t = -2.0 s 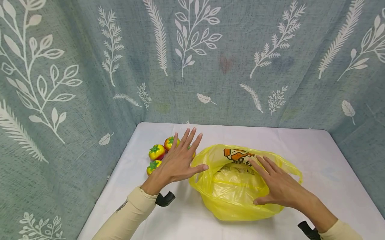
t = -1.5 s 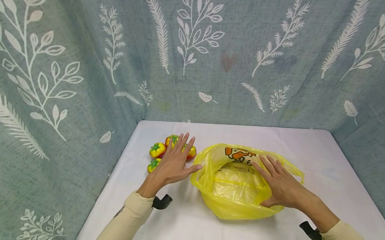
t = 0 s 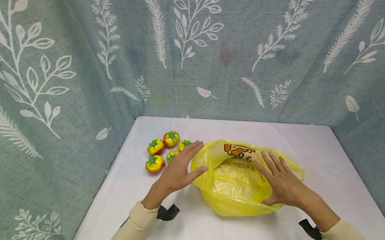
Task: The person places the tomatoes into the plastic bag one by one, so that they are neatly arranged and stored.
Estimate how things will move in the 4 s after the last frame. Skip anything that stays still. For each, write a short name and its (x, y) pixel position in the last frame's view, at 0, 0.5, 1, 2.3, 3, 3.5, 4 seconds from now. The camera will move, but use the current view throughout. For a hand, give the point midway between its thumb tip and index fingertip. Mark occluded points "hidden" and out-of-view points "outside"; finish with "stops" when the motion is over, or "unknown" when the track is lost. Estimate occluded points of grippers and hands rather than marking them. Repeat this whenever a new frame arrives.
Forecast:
left hand: (197, 156) (220, 165) (214, 173) (210, 173) (196, 159) (149, 153) (144, 159)

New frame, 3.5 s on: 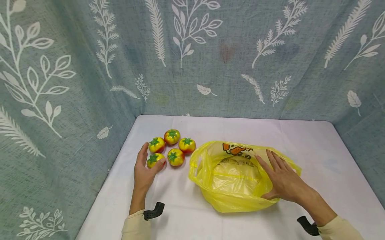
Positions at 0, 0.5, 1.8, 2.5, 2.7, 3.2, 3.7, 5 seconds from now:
yellow-red tomato: (156, 162) (156, 162) (156, 162) (156, 155) (162, 149) (183, 133) (217, 123) (258, 166)
left hand: (150, 151) (145, 157) (150, 159) (150, 152) (156, 147) (178, 132) (210, 123) (252, 166)
right hand: (250, 176) (250, 176) (251, 175) (252, 175) (252, 175) (254, 174) (254, 174) (258, 173)

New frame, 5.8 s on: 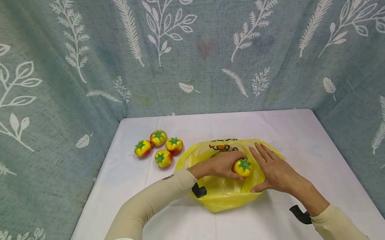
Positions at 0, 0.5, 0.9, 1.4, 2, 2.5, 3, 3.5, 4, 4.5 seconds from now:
yellow-red tomato: (243, 167) (242, 182) (241, 183) (241, 184) (238, 182) stops
left hand: (237, 168) (235, 183) (235, 184) (236, 185) (236, 176) (218, 158) (174, 143) (161, 149) (160, 152) (160, 154)

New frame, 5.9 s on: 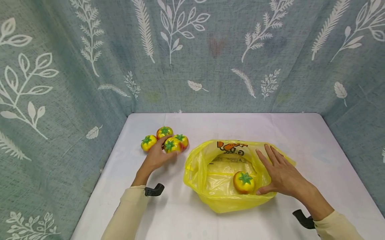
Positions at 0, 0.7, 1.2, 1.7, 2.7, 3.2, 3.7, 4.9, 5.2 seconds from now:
yellow-red tomato: (173, 146) (202, 126) (237, 130) (249, 143) (252, 162) (245, 157) (243, 156) (245, 161) (246, 161)
left hand: (168, 143) (198, 124) (233, 129) (247, 141) (250, 162) (242, 156) (240, 158) (242, 159) (244, 159)

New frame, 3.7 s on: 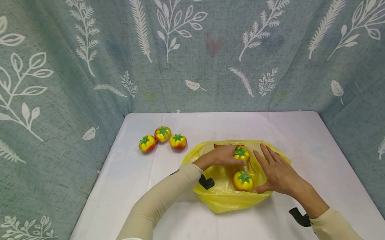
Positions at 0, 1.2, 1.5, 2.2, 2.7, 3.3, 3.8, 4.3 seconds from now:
left hand: (238, 157) (241, 158) (242, 158) (242, 157) (246, 153) (189, 119) (139, 120) (133, 135)

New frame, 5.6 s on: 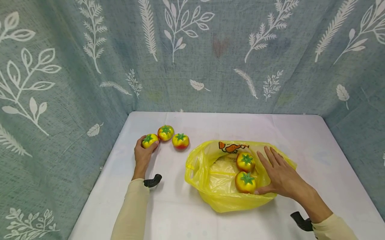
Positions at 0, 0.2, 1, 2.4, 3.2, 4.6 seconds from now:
yellow-red tomato: (150, 142) (150, 142) (147, 144) (184, 115) (229, 119) (245, 163)
left hand: (144, 138) (144, 138) (141, 142) (178, 114) (223, 118) (240, 162)

